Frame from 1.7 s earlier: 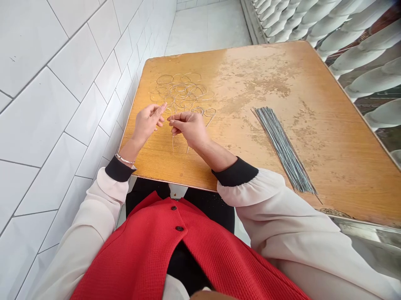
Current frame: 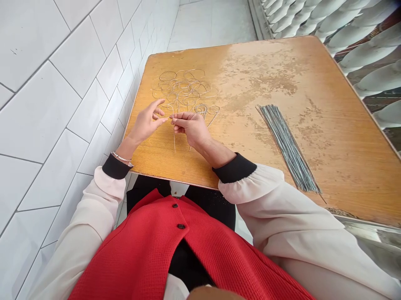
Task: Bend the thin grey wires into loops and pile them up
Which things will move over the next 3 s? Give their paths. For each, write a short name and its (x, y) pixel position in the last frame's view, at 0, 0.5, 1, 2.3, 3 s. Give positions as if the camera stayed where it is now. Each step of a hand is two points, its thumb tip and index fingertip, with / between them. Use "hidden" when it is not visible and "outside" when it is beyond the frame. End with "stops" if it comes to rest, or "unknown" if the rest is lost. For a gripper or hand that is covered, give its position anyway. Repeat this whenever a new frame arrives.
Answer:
left hand: (166, 119)/(166, 103) (166, 120)/(169, 104) (168, 119)/(169, 107) (165, 120)/(166, 107) (164, 110)/(164, 117)

